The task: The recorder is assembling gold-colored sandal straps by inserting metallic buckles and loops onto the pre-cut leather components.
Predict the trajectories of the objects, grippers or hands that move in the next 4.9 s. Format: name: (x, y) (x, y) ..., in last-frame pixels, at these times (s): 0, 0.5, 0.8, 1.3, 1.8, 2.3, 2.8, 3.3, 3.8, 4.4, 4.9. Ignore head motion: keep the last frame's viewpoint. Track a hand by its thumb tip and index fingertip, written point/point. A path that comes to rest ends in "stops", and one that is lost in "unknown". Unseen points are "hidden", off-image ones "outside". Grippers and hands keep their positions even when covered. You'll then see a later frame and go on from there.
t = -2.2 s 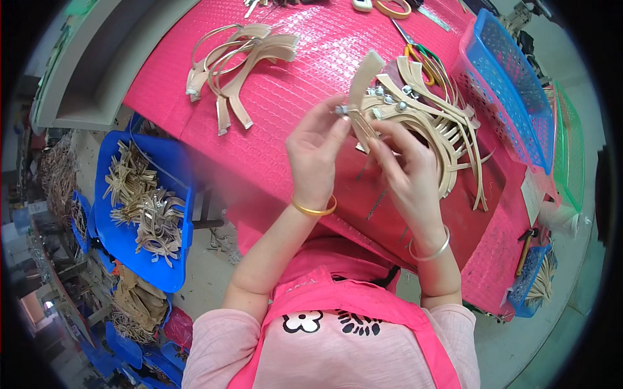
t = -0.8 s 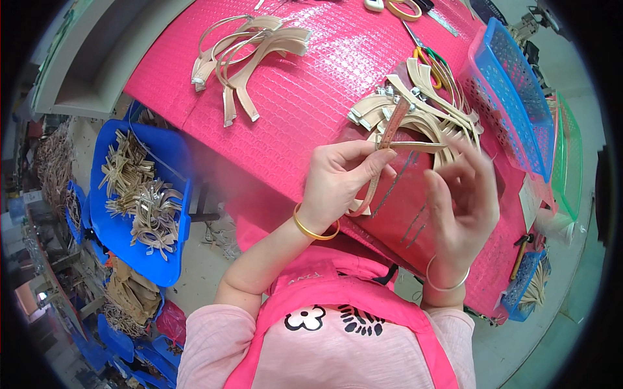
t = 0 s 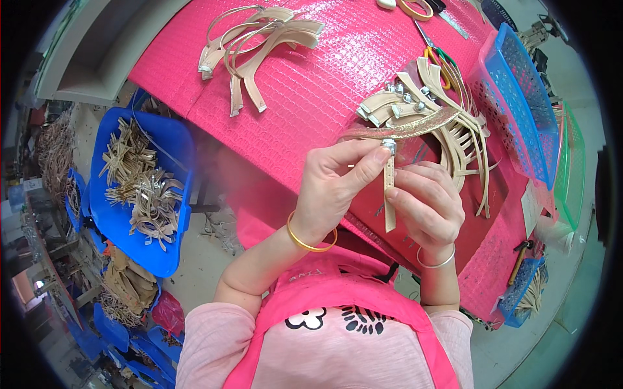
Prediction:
gold sandal strap with buckle: (387, 133) (391, 141) (382, 142) (378, 141) (376, 134) (356, 132) (345, 142) (301, 40) hidden hidden hidden
gold sandal strap with buckle: hidden hidden hidden hidden hidden hidden hidden (461, 108) (470, 115) (407, 133) (381, 118)
left hand: (378, 154)/(391, 145) (384, 164)/(388, 159) (373, 163)/(382, 160) (375, 159)/(384, 151) (366, 163)/(370, 147) (345, 152)/(343, 132) (351, 159)/(354, 145) (305, 43)/(299, 33) (467, 114)/(475, 127) (377, 91)/(376, 79) (363, 123)/(368, 101)
right hand: (388, 204)/(392, 190) (393, 160)/(401, 150) (394, 151)/(401, 138) (389, 144)/(393, 142) (394, 161)/(387, 145) (382, 141)/(373, 152) (367, 138)/(371, 132) (376, 63)/(381, 55) (498, 158)/(497, 156) (417, 256)/(412, 247) (394, 145)/(396, 143)

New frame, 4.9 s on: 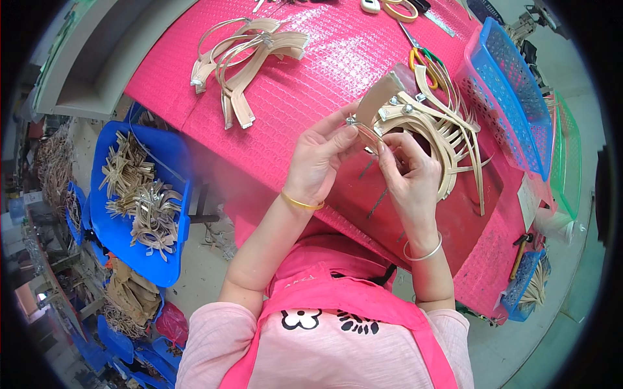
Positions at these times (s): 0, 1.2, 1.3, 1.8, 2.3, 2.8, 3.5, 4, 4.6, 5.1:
gold sandal strap with buckle: (364, 122) (376, 148) (371, 144) (362, 133) (371, 138) (339, 129) (331, 146) (344, 138) (258, 67) (258, 67)
gold sandal strap with buckle: hidden hidden hidden hidden hidden (443, 108) (443, 108) (443, 108) (464, 113) (436, 134)
left hand: (349, 128)/(354, 106) (377, 162)/(392, 157) (364, 149)/(387, 151) (358, 142)/(377, 139) (363, 151)/(375, 163) (335, 154)/(329, 139) (342, 163)/(345, 150) (338, 143)/(343, 132) (463, 127)/(467, 144) (408, 93)/(406, 84)
right hand: (381, 147)/(383, 145) (388, 155)/(382, 138) (385, 182)/(378, 166) (374, 201)/(371, 191) (378, 185)/(380, 176) (371, 151)/(367, 153) (348, 136)/(351, 130) (340, 96)/(345, 119) (490, 149)/(494, 149) (428, 222)/(424, 209)

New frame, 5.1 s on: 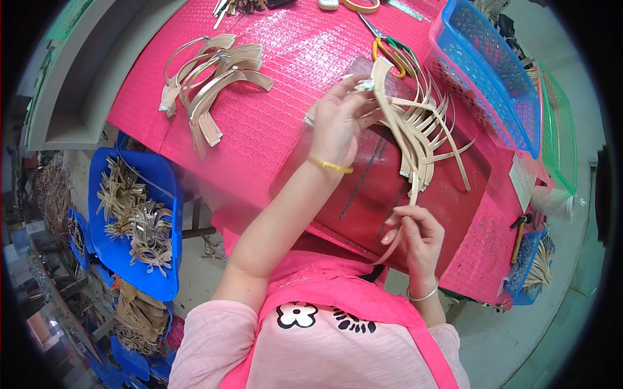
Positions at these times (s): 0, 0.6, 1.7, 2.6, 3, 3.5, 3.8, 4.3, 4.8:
gold sandal strap with buckle: (394, 126) (303, 140) (271, 151) (287, 134) (301, 123) (297, 114) (295, 120) (287, 147) (272, 122)
left hand: (365, 87)/(365, 77) (290, 96)/(288, 86) (278, 154)/(288, 122) (300, 160)/(298, 133) (324, 136)/(345, 118) (309, 125)/(331, 122) (304, 131)/(326, 126) (309, 165)/(323, 167) (290, 147)/(289, 124)
right hand: (404, 218)/(398, 205) (339, 284)/(342, 259) (315, 159)/(317, 153) (320, 137)/(321, 125) (344, 137)/(332, 115) (331, 201)/(320, 186) (327, 211)/(317, 195) (329, 128)/(333, 121) (320, 142)/(312, 132)

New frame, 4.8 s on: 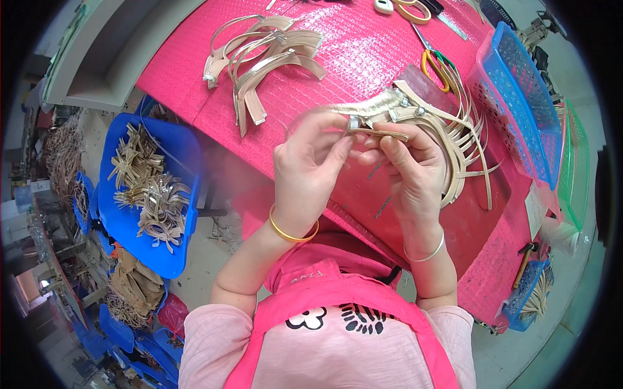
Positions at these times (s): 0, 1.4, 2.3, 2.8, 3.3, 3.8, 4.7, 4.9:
gold sandal strap with buckle: (358, 110) (275, 63) hidden hidden hidden hidden hidden hidden
gold sandal strap with buckle: (436, 111) (436, 111) (374, 129) (354, 128) (364, 137) (362, 135) (382, 139) (383, 146)
left hand: (351, 139)/(352, 116) (300, 34)/(291, 25) (356, 86)/(351, 77) (351, 140)/(355, 121) (359, 149)/(363, 129) (359, 155)/(366, 133) (390, 152)/(401, 149) (384, 157)/(402, 151)
right hand: (386, 140)/(378, 128) (448, 129)/(455, 118) (414, 245)/(411, 235) (362, 140)/(366, 136) (373, 155)/(377, 151) (374, 156)/(376, 136) (410, 157)/(415, 143) (395, 177)/(395, 161)

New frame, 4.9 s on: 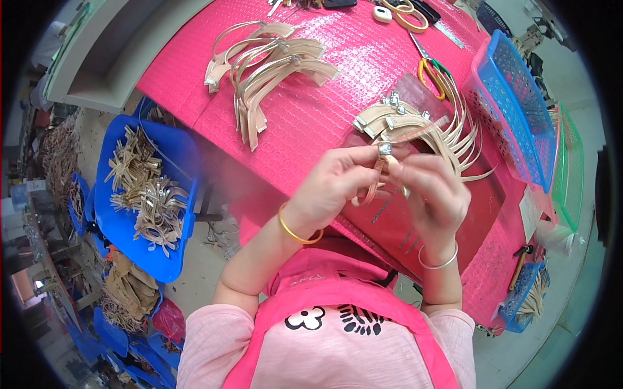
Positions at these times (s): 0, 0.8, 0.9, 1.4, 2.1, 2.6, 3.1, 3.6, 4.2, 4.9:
gold sandal strap with buckle: (383, 153) (380, 140) (378, 150) (365, 146) (362, 158) (351, 156) (277, 74) hidden hidden hidden
stack of buckled sandal straps: (265, 66) (265, 66) (265, 66) (265, 66) (265, 66) (265, 66) (263, 61) (262, 55) (263, 58) (251, 35)
left hand: (383, 163)/(400, 158) (368, 157)/(384, 157) (372, 167)/(384, 167) (364, 169)/(365, 160) (362, 166)/(360, 158) (359, 169)/(360, 157) (248, 68)/(244, 44) (246, 50)/(248, 43) (248, 53)/(252, 40) (236, 39)/(233, 33)
right hand: (394, 182)/(393, 167) (384, 190)/(389, 179) (388, 164)/(396, 158) (391, 160)/(383, 150) (383, 163)/(388, 174) (367, 142)/(371, 141) (323, 49)/(330, 42) (319, 76)/(315, 53) (346, 112)/(338, 102) (370, 151)/(364, 141)

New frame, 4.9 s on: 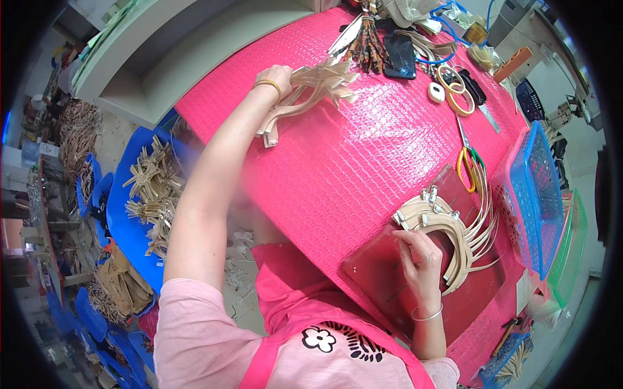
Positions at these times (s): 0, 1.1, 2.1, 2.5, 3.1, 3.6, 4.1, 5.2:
stack of buckled sandal straps: (304, 86) (303, 110) stops
gold sandal strap with buckle: hidden (455, 241) (386, 263) (384, 259) (394, 252) (397, 262) (390, 259) (383, 264)
left hand: (288, 85)/(285, 77) (456, 208)/(457, 196) (384, 227)/(384, 220) (379, 240)/(382, 233) (375, 265)/(371, 251) (395, 268)/(405, 265) (393, 267)/(401, 266) (375, 275)/(378, 259)
right hand: (401, 244)/(399, 236) (475, 274)/(481, 269) (396, 273)/(386, 271) (385, 253)/(375, 254) (395, 259)/(382, 254) (406, 275)/(411, 266) (396, 296)/(399, 292) (395, 274)/(394, 266)

